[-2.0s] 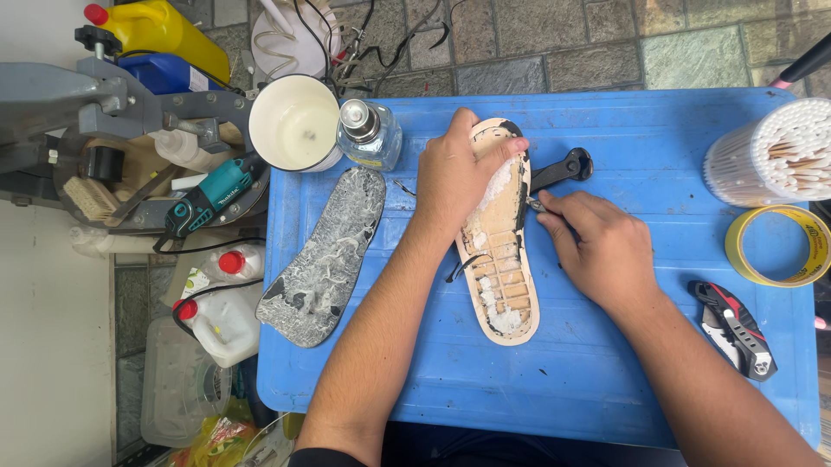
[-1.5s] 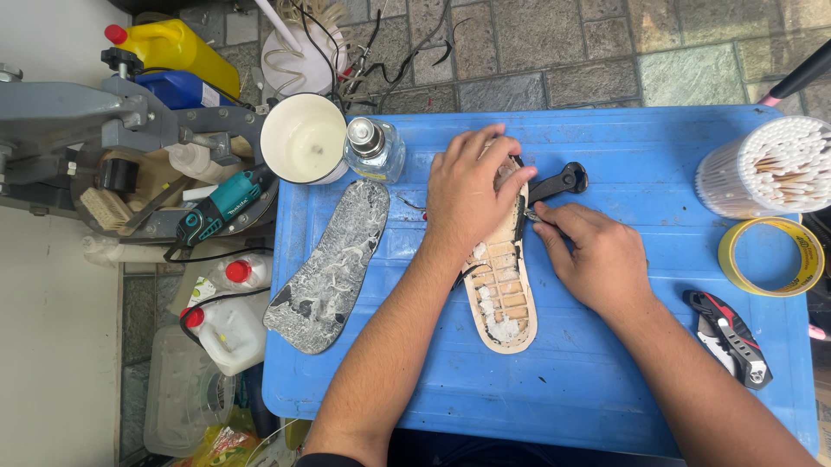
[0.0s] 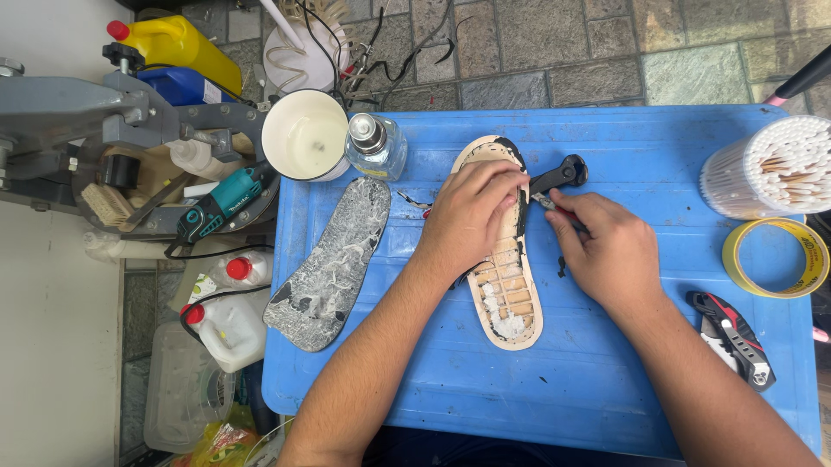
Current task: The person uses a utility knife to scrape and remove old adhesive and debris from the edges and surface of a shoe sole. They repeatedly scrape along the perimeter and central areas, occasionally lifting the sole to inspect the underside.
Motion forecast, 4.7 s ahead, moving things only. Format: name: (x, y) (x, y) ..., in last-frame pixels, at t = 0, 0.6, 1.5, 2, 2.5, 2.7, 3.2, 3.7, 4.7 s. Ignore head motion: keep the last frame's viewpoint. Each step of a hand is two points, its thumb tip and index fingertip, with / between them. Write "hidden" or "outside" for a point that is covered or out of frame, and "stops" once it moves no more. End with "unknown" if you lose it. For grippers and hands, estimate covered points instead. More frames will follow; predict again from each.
right hand: (550, 216)/(557, 199) (552, 219)/(560, 200) (536, 213)/(540, 200) (538, 224)/(543, 214) (542, 211)/(547, 202) (539, 213)/(544, 204) (536, 214)/(544, 207) (539, 212)/(544, 201) (540, 220)/(547, 210)

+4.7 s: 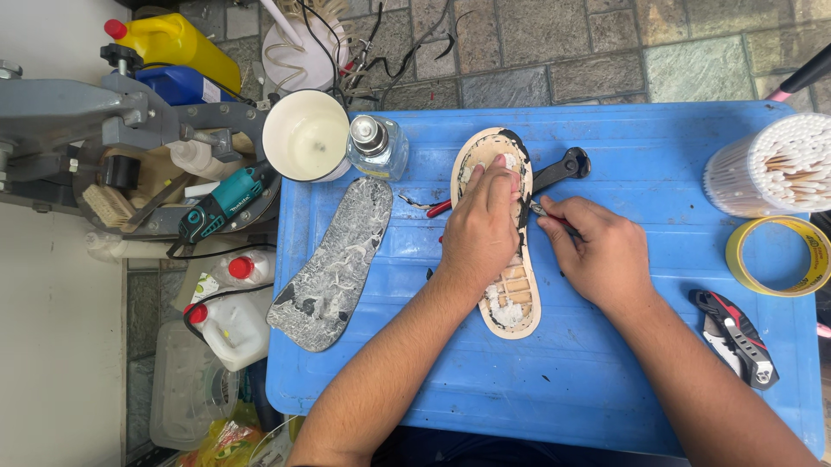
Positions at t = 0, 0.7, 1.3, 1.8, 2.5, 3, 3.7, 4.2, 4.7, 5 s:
slim craft knife: (554, 219) (553, 224) (552, 219) (554, 224) (555, 213) (551, 220) (552, 214) (551, 219) (545, 228) (552, 237)
left hand: (512, 194)/(514, 181) (512, 194)/(512, 181) (505, 195)/(515, 180) (523, 205)/(530, 188) (520, 214)/(523, 191) (516, 213)/(523, 192) (516, 213)/(522, 195) (515, 211)/(519, 198) stops
right hand: (541, 221)/(549, 211) (542, 225)/(550, 217) (540, 222)/(549, 213) (541, 227)/(551, 218) (548, 220)/(557, 204) (540, 224)/(545, 211) (545, 218)/(550, 206) (542, 224)/(547, 212) (539, 233)/(542, 222) (545, 241)/(550, 230)

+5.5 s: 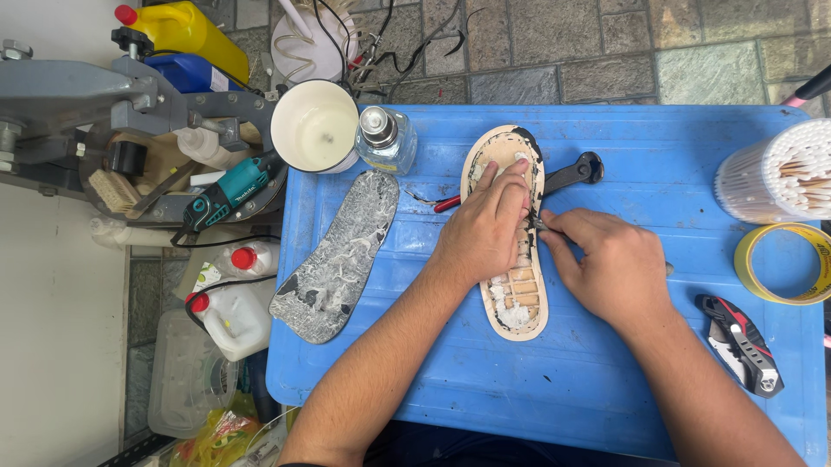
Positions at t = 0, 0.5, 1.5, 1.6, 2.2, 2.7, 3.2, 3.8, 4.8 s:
slim craft knife: (552, 230) (561, 224) (559, 225) (557, 226) (563, 232) (555, 228) (555, 235) (555, 236) (582, 213)
left hand: (510, 210)/(520, 197) (484, 213)/(483, 203) (524, 196)/(532, 182) (522, 194)/(531, 181) (520, 197)/(534, 181) (518, 199)/(532, 183) (518, 198)/(532, 182) (518, 198)/(532, 185) (538, 244)/(536, 211)
right hand: (545, 237)/(548, 228) (550, 228)/(556, 212) (547, 228)/(555, 217) (548, 229)/(553, 218) (553, 237)/(563, 227) (543, 229)/(550, 217) (546, 241)/(551, 229) (546, 242)/(550, 229) (572, 216)/(580, 202)

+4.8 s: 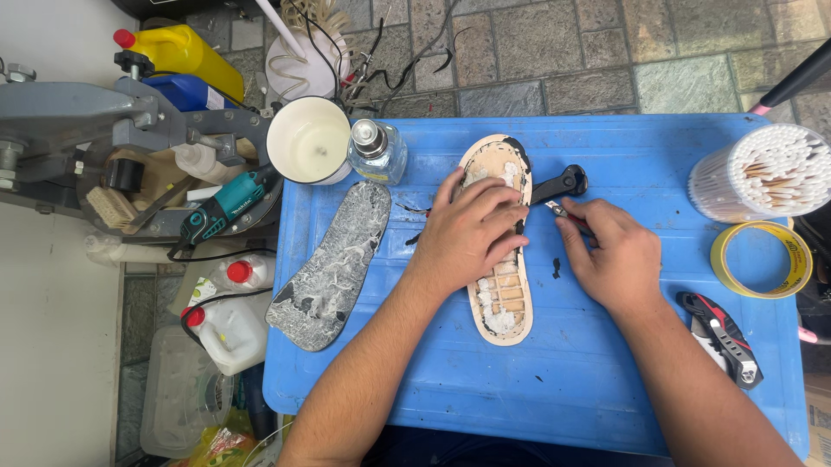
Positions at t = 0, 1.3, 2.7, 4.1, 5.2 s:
beige shoe sole: (497, 240) (484, 219) (506, 231) stops
slim craft knife: (569, 217) (570, 216) (555, 221) (549, 224) (549, 224)
left hand: (527, 247)/(525, 215) (494, 195)/(481, 195) (523, 197)/(513, 182) (520, 195)/(513, 181) (519, 191)/(513, 176)
right hand: (559, 219)/(566, 205) (559, 220)/(570, 203) (544, 226)/(551, 213) (541, 231)/(549, 219) (539, 228)/(546, 218)

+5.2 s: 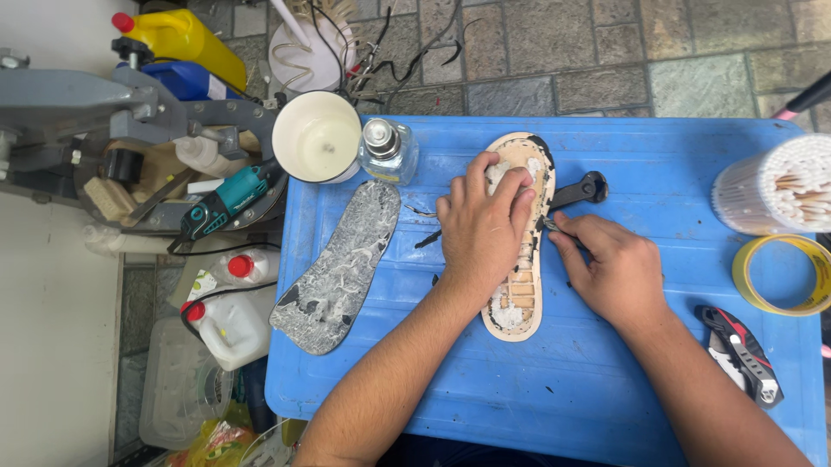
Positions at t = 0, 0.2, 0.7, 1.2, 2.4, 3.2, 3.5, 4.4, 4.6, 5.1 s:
slim craft knife: (562, 231) (562, 230) (564, 228) (562, 234) (562, 235) (591, 225) (568, 235) stops
left hand: (533, 195)/(526, 180) (532, 194)/(527, 180) (533, 194)/(528, 179) (530, 192)/(527, 179) (531, 194)/(527, 179) (543, 232)/(544, 215) (536, 234)/(532, 224) stops
right hand: (552, 234)/(560, 224) (553, 236)/(561, 226) (556, 231)/(565, 219) (554, 239)/(562, 229) (552, 237)/(563, 230) (579, 230)/(590, 214) (555, 238)/(565, 224) (555, 238)/(562, 230) (557, 243)/(562, 231) (560, 245)/(565, 237)

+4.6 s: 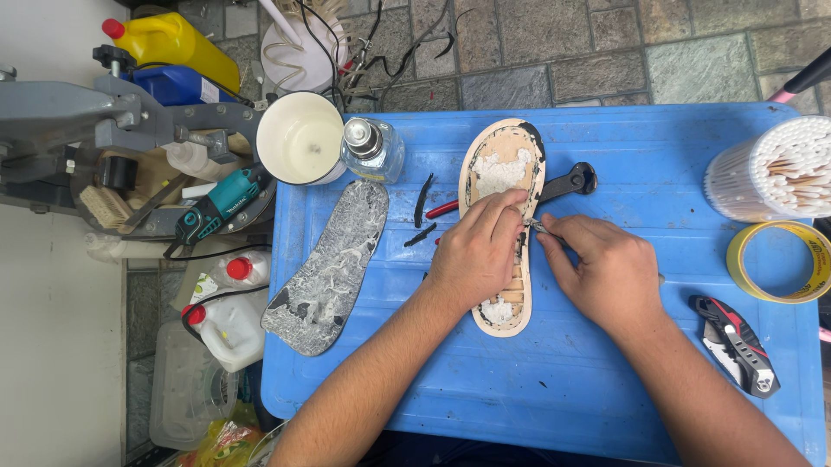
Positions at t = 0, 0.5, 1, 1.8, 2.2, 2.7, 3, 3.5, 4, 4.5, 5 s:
beige shoe sole: (500, 228) (502, 227) (500, 230) (501, 232) (497, 228) (536, 272) (526, 278) (537, 281) (537, 281) (541, 286) (534, 280)
slim craft knife: (549, 232) (553, 234) (552, 237) (549, 239) (554, 237) (620, 224) (603, 258) (622, 263) (586, 278) (597, 266) (603, 263)
red-handled end nippers: (556, 187) (556, 187) (556, 187) (556, 187) (556, 187) (556, 187) (556, 187) (556, 187) (476, 184) (422, 231) (422, 231)
left hand: (517, 228)/(515, 218) (518, 232)/(516, 220) (515, 234)/(513, 226) (510, 220)/(496, 225) (515, 193)/(482, 148) (533, 237)/(532, 206) (509, 244)/(512, 215) (516, 228)/(519, 202) (475, 223)/(452, 192) (537, 312)/(521, 263) (524, 278)/(519, 268)
right hand: (542, 237)/(548, 225) (546, 240)/(550, 231) (544, 240)/(551, 231) (541, 243)/(545, 234) (543, 242)/(550, 227) (604, 228)/(616, 213) (590, 264)/(599, 249) (605, 265)/(617, 247) (565, 295)/(574, 266) (584, 275)/(592, 243) (588, 271)/(596, 249)

